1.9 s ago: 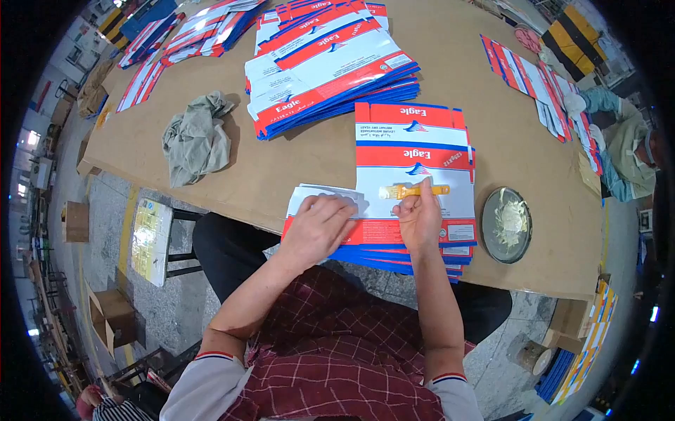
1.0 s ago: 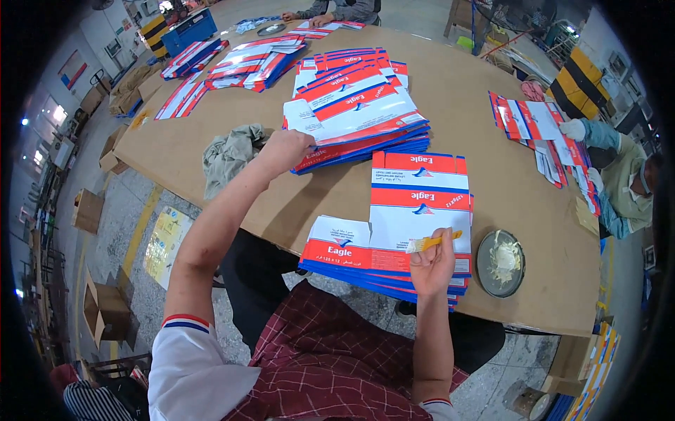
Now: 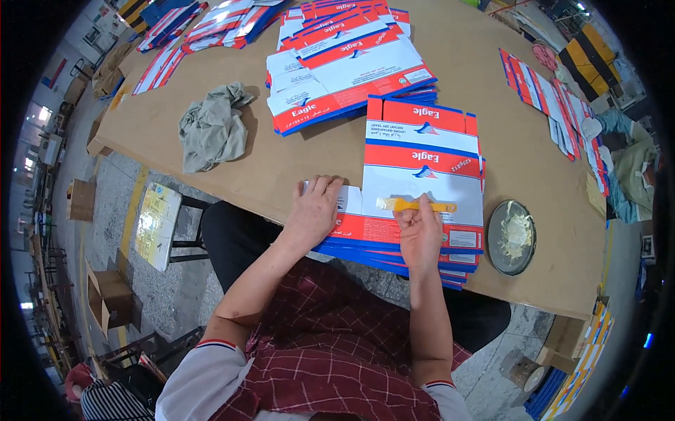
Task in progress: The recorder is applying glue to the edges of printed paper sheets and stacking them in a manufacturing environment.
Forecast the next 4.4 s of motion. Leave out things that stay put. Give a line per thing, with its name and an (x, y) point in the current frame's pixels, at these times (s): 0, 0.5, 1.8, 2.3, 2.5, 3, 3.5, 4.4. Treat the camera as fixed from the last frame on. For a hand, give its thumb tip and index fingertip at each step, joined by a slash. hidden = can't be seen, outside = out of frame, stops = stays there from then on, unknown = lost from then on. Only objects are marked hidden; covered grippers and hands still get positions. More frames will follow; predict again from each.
yellow-handled glue brush: (418, 205) (410, 216) (392, 237) (403, 235) (408, 235) (418, 233) (390, 240) (399, 226)
printed Eagle carton sheet: (420, 181) (417, 182) (422, 179) (422, 154) (401, 140) (406, 179) (419, 181) (415, 182)
left hand: (331, 204)/(338, 182) (318, 213)/(324, 207) (319, 212)/(322, 215) (360, 206)/(358, 208) (358, 193)/(355, 198) (321, 213)/(325, 211) stops
right hand: (428, 198)/(421, 199) (409, 208)/(405, 213) (376, 233)/(380, 236) (436, 217)/(436, 205) (423, 211)/(429, 198) (413, 224)/(410, 226) (376, 233)/(379, 234) (393, 216)/(393, 226)

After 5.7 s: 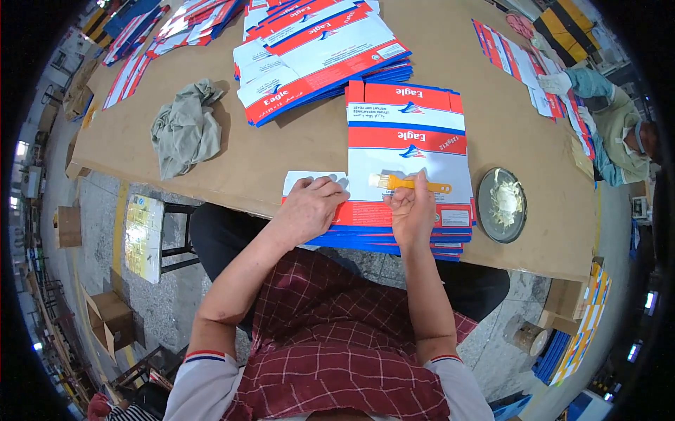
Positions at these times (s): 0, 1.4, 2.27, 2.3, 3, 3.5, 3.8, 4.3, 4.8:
yellow-handled glue brush: (410, 184) (406, 181) (384, 208) (383, 209) (384, 224) (379, 222) (377, 229) (375, 221) (392, 204)
printed Eagle carton sheet: (405, 164) (320, 49) stops
left hand: (333, 208)/(344, 196) (319, 198)/(321, 178) (304, 212)/(312, 209) (304, 213)/(312, 210) (315, 213)/(313, 211) stops
right hand: (424, 174)/(408, 175) (418, 172)/(409, 173) (375, 202)/(375, 210) (373, 203)/(373, 212) (365, 218)/(372, 223) (364, 218)/(368, 221) (364, 233)/(366, 220) (365, 220)/(360, 221) (380, 199)/(369, 206)

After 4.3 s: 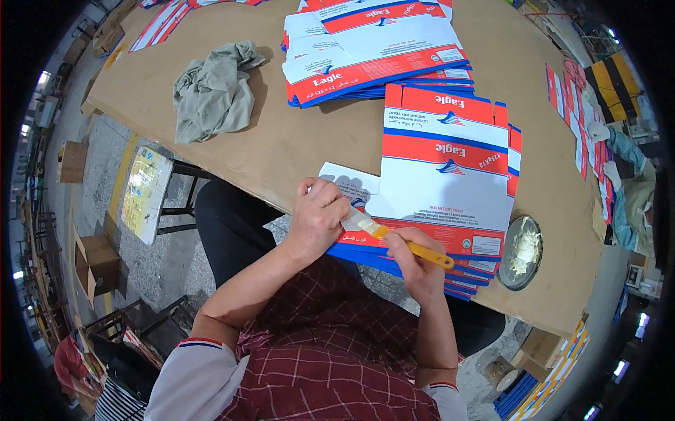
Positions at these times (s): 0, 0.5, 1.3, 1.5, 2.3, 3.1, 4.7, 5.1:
yellow-handled glue brush: (404, 243) (424, 229) (424, 221) (420, 211) (418, 206) (426, 212) (424, 210) (443, 204)
left hand: (337, 213)/(341, 214) (336, 215)/(339, 216) (337, 215)/(337, 217) (326, 207)/(327, 207) (321, 207)/(322, 209) (323, 205)/(326, 206) (321, 203)/(324, 206) (373, 255)/(372, 209)
right hand: (394, 240)/(388, 239) (414, 220)/(400, 224) (428, 211)/(408, 220) (425, 199)/(403, 209) (424, 198)/(401, 213) (431, 201)/(408, 209) (431, 199)/(409, 206) (463, 201)/(442, 196)

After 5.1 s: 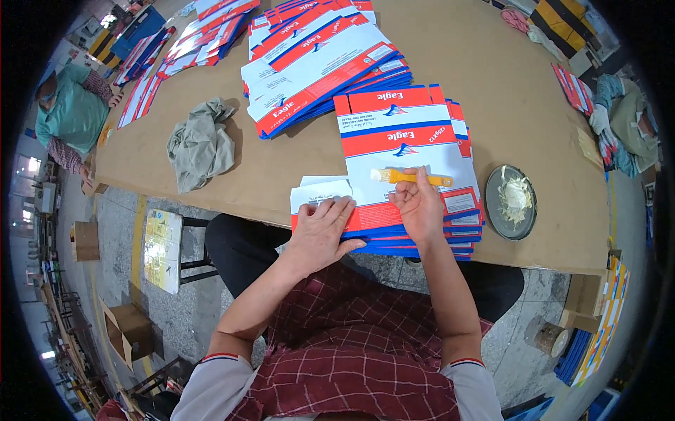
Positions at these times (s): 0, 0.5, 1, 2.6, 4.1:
yellow-handled glue brush: (411, 178) (414, 167) (430, 174) (420, 165) (414, 181)
printed Eagle carton sheet: (399, 161) (306, 61) (311, 54) (319, 65) (319, 65)
printed Eagle carton sheet: hidden (404, 155) (404, 155) (404, 155) (415, 166)
left hand: (363, 241)/(349, 202) (307, 135)/(289, 105) (284, 104)/(281, 95) unknown
right hand: (428, 169)/(407, 171) (433, 165)/(417, 163) (451, 169)/(434, 168) (433, 158)/(419, 157) (427, 175)/(413, 176)

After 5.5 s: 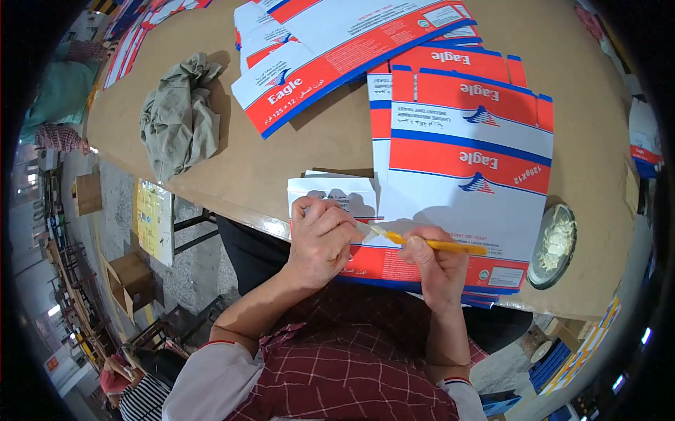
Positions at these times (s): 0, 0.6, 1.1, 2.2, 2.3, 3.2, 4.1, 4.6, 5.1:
yellow-handled glue brush: (427, 242) (566, 282) (555, 254) (458, 218) (462, 219) (467, 213) (465, 198) (471, 231) (455, 213)
printed Eagle carton sheet: (464, 192) (459, 194) (439, 181) (468, 165) (473, 166) (467, 167) (468, 167) (475, 188) (458, 181)
left hand: (344, 238)/(354, 236) (333, 218)/(341, 223) (325, 214)/(333, 214) (375, 201)/(380, 200) (378, 200)/(383, 199) (373, 201)/(383, 199) (371, 198)/(379, 197) (379, 208)/(387, 208) (338, 205)/(349, 202)
right hand: (416, 238)/(407, 236) (565, 272)/(562, 269) (550, 250)/(548, 251) (495, 203)/(479, 233) (495, 203)/(479, 233) (493, 196)/(478, 220) (491, 189)/(477, 190) (493, 220)/(484, 236) (466, 204)/(455, 213)

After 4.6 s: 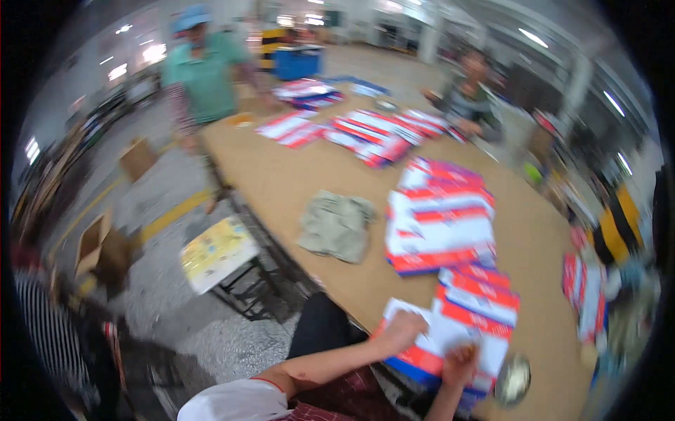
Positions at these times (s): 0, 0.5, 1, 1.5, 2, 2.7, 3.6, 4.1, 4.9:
yellow-handled glue brush: (464, 353) (459, 337) (460, 337) (448, 333) (448, 327) (447, 327) (445, 328) (448, 329) (460, 332)
left hand: (417, 331)/(421, 332) (397, 322)/(407, 320) (397, 325)/(403, 326) (393, 332)/(402, 331) (395, 331)/(403, 331) (396, 330)/(402, 331) (395, 329)/(402, 330) (396, 329)/(403, 330) (399, 327)/(411, 324)
right hand: (478, 346)/(472, 354) (465, 334)/(460, 336) (461, 330)/(455, 334) (446, 325)/(442, 333) (446, 318)/(441, 330) (447, 318)/(441, 330) (444, 320)/(440, 331) (447, 321)/(443, 331) (469, 323)/(461, 329)

